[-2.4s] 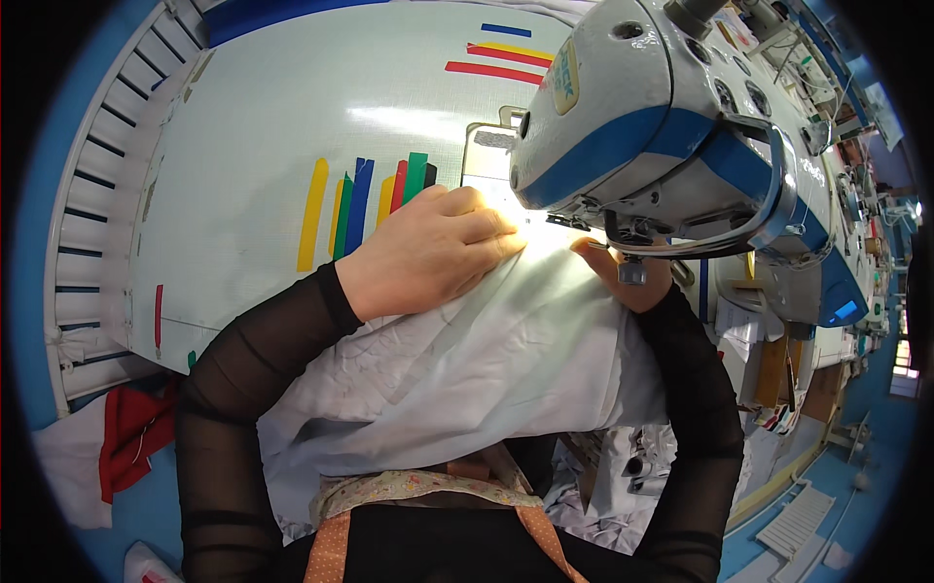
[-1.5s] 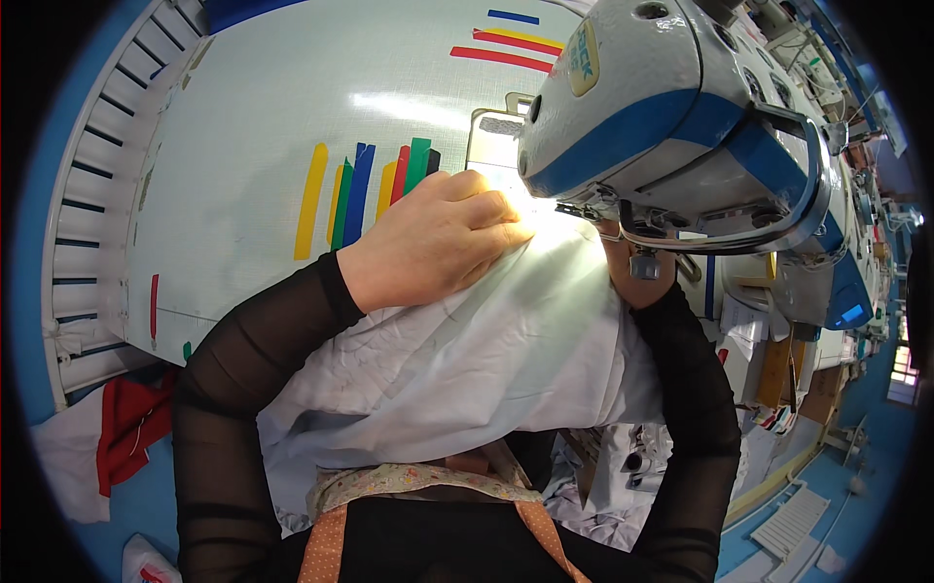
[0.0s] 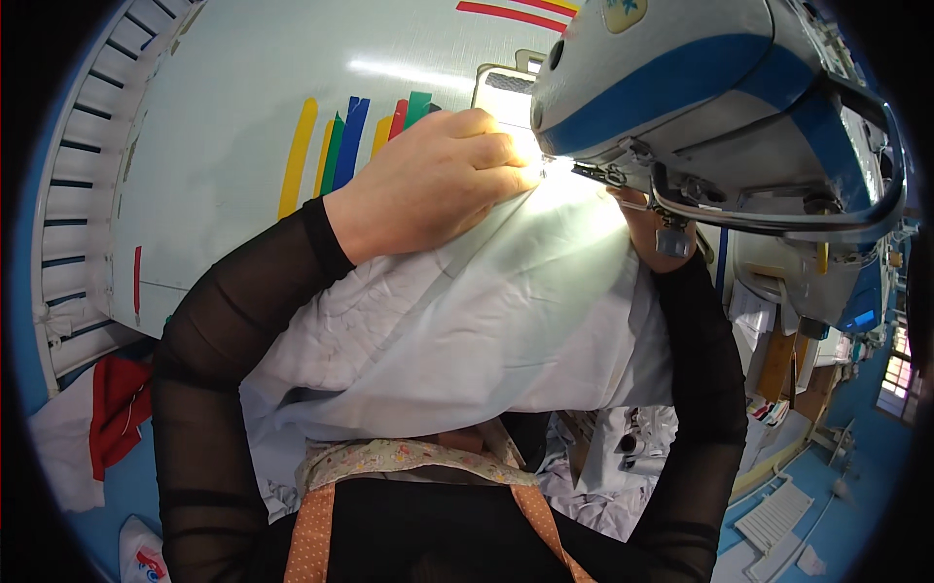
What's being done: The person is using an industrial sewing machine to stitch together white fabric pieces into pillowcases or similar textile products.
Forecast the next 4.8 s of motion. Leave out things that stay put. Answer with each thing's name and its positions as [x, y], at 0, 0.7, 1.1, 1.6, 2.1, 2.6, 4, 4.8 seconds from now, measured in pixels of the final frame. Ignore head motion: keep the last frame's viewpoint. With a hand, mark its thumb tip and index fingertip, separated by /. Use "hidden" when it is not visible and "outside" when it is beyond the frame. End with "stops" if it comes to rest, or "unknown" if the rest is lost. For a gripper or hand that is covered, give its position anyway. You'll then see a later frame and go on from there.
large white fabric piece: [474, 318] [474, 320] [477, 317] [473, 317] [468, 310] [401, 340] [232, 520] [286, 168]
left hand: [494, 194]/[529, 186] [494, 193]/[523, 187] [493, 192]/[515, 187] [494, 182]/[518, 182] [478, 182]/[482, 152] [260, 474]/[253, 453] unknown
right hand: [640, 197]/[619, 164] [598, 195]/[610, 167] [642, 185]/[652, 182] [635, 176]/[644, 161] [663, 197]/[665, 181] [566, 362]/[555, 332] [234, 443]/[156, 358] [535, 287]/[533, 265]

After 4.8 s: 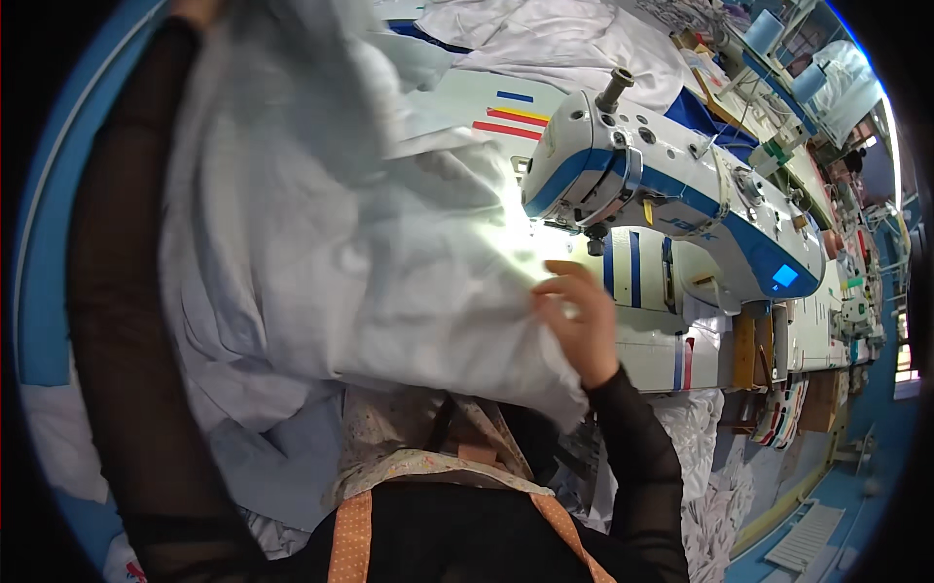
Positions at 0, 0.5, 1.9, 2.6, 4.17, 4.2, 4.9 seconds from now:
large white fabric piece: [358, 233] [425, 255] [410, 316] [396, 337] [404, 288] [400, 283] [396, 249]
left hand: outside [407, 210]/[415, 193] [333, 325]/[343, 291] [482, 466]/[496, 455] [470, 377]/[491, 360] [461, 371]/[480, 355] [495, 321]/[527, 304]
right hand: [532, 303]/[530, 288] [557, 271]/[550, 257] [519, 440]/[518, 416] [517, 459]/[524, 424] [522, 460]/[510, 455] [522, 460]/[510, 455] [529, 447]/[512, 439]

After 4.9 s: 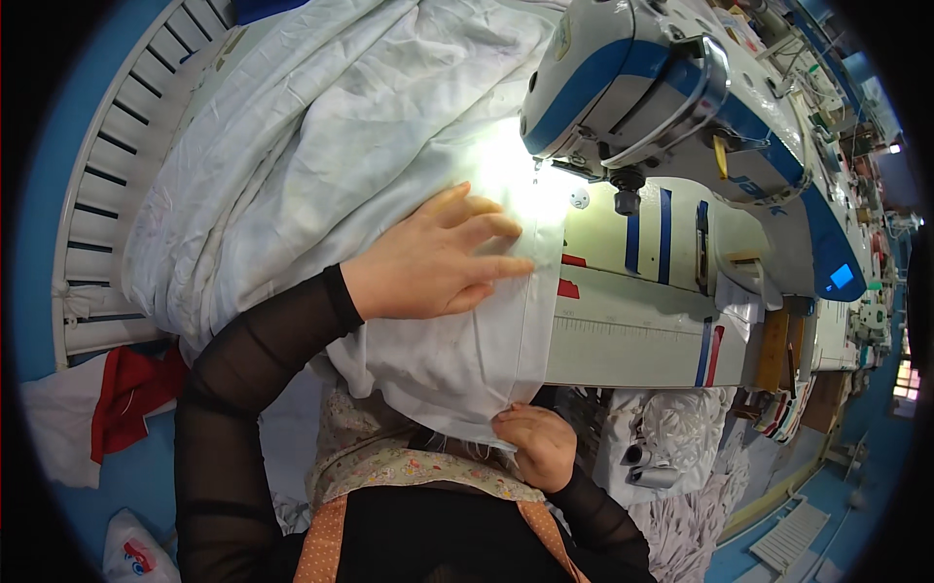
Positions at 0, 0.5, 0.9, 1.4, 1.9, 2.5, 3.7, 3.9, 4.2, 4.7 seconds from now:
large white fabric piece: [365, 197] [383, 215] [381, 193] [358, 190] [354, 178] [355, 155] [345, 135] [345, 143] [306, 170] [196, 307]
left hand: [485, 288]/[527, 270] [495, 209]/[523, 193] [497, 121]/[508, 100] [416, 271]/[461, 243] [485, 307]/[527, 281] [495, 245]/[535, 230] [501, 194]/[515, 189] [466, 204]/[479, 186] [312, 245]/[335, 225] [317, 380]/[317, 343]
right hand: [520, 438]/[501, 431] [531, 407]/[526, 403] [542, 338]/[527, 328] [546, 339]/[537, 329] [549, 328]/[539, 316] [561, 264]/[552, 251] [571, 223]/[555, 204] [582, 227]/[570, 207] [604, 282]/[598, 264] [306, 393]/[311, 321]

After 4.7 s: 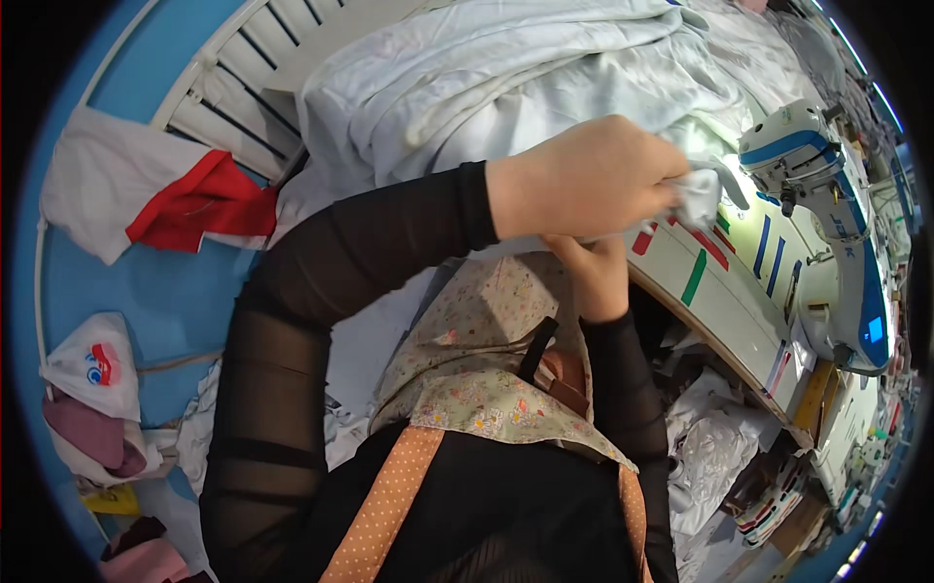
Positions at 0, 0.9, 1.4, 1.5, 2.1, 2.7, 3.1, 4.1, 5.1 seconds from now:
large white fabric piece: [504, 109] [544, 102] [564, 169] [572, 168] [557, 187] [557, 194] [555, 211] [543, 181] [550, 176]
left hand: [641, 203]/[654, 180] [435, 135]/[444, 78] [586, 266]/[598, 252] [650, 206]/[665, 179] [585, 173]/[596, 141] [585, 151]/[604, 119] [571, 135]/[585, 102] [625, 184]/[642, 142] [624, 178]/[644, 145]
right hand: [541, 239]/[560, 192] [762, 120]/[744, 68] [659, 358]/[671, 344] [666, 340]/[675, 328] [588, 360]/[581, 352] [616, 339]/[618, 330] [623, 381]/[657, 343] [696, 463]/[706, 469] [696, 488]/[701, 490]

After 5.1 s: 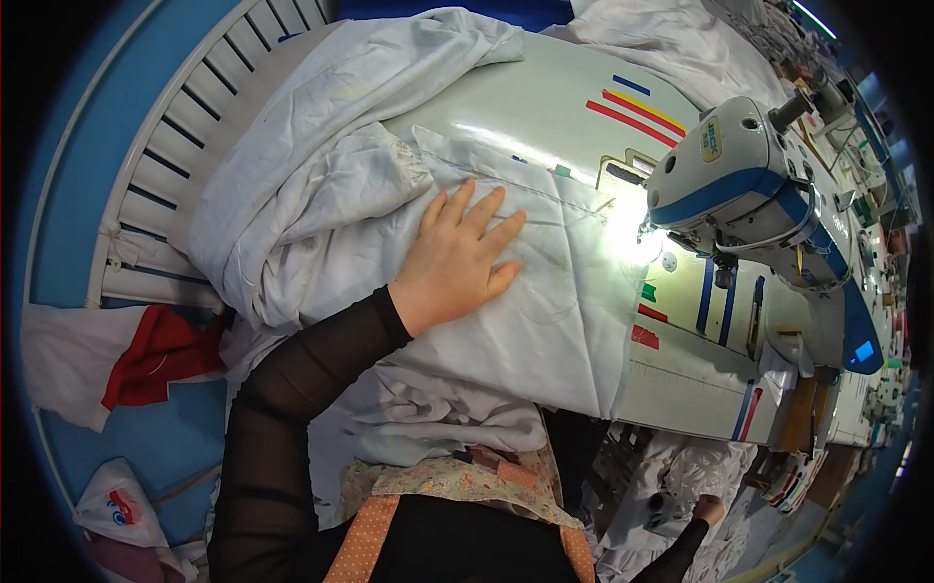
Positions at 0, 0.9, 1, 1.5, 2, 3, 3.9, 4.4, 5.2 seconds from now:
large white fabric piece: [423, 262] [423, 262] [423, 262] [423, 262] [423, 262] [423, 262] [460, 267] stops
thin translucent white strip: [706, 493] [726, 449] [719, 403] [649, 251] [636, 248] [629, 246] hidden hidden hidden
left hand: [508, 265]/[523, 216] [633, 409]/[686, 344] [686, 456]/[737, 378] [599, 231]/[570, 229] [577, 226]/[562, 227] [572, 239]/[582, 222] [590, 287]/[626, 260] [584, 287]/[626, 261] [595, 278]/[629, 257]
right hand: [699, 497]/[705, 497] [764, 451]/[762, 446] [747, 422]/[745, 419] [698, 288]/[698, 281] [688, 291]/[687, 277] [662, 299]/[680, 272] [668, 308]/[689, 281] [659, 303]/[684, 269] [676, 272]/[682, 256]

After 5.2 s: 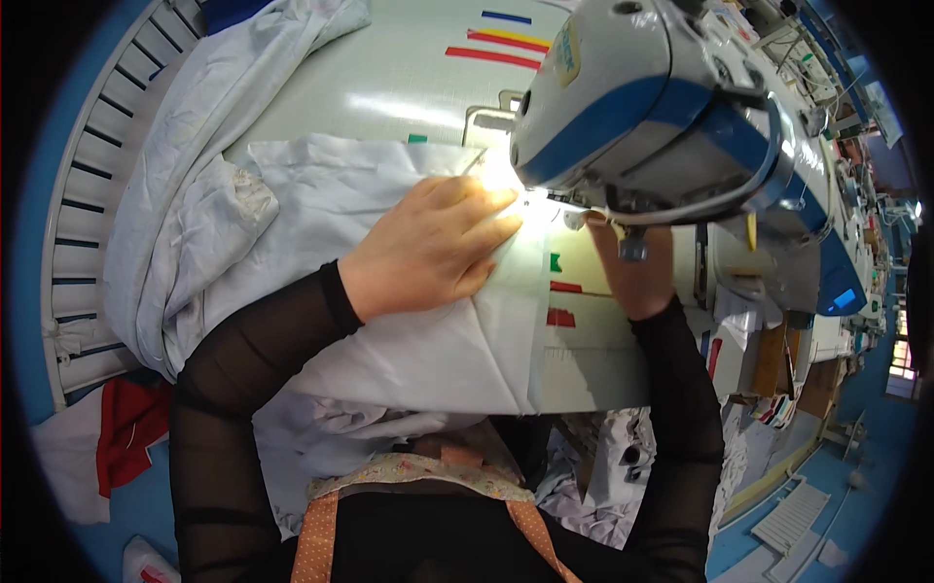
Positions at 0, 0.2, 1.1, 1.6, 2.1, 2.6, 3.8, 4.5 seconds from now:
large white fabric piece: [358, 262] [353, 275] [341, 339] [350, 351] [353, 340] [339, 345] [363, 266] [378, 264]
left hand: [484, 255]/[518, 222] [470, 291]/[498, 254] [390, 505]/[396, 503] [408, 525]/[421, 522] [442, 582]/[459, 580] [485, 508]/[499, 498] [466, 330]/[511, 318] [496, 139]/[504, 125]
right hand: [590, 223]/[597, 203] [616, 341]/[605, 322] [469, 502]/[468, 473] [481, 517]/[468, 515] [493, 533]/[481, 531] [511, 575]/outside [501, 433]/[495, 426] [503, 453]/[498, 439]

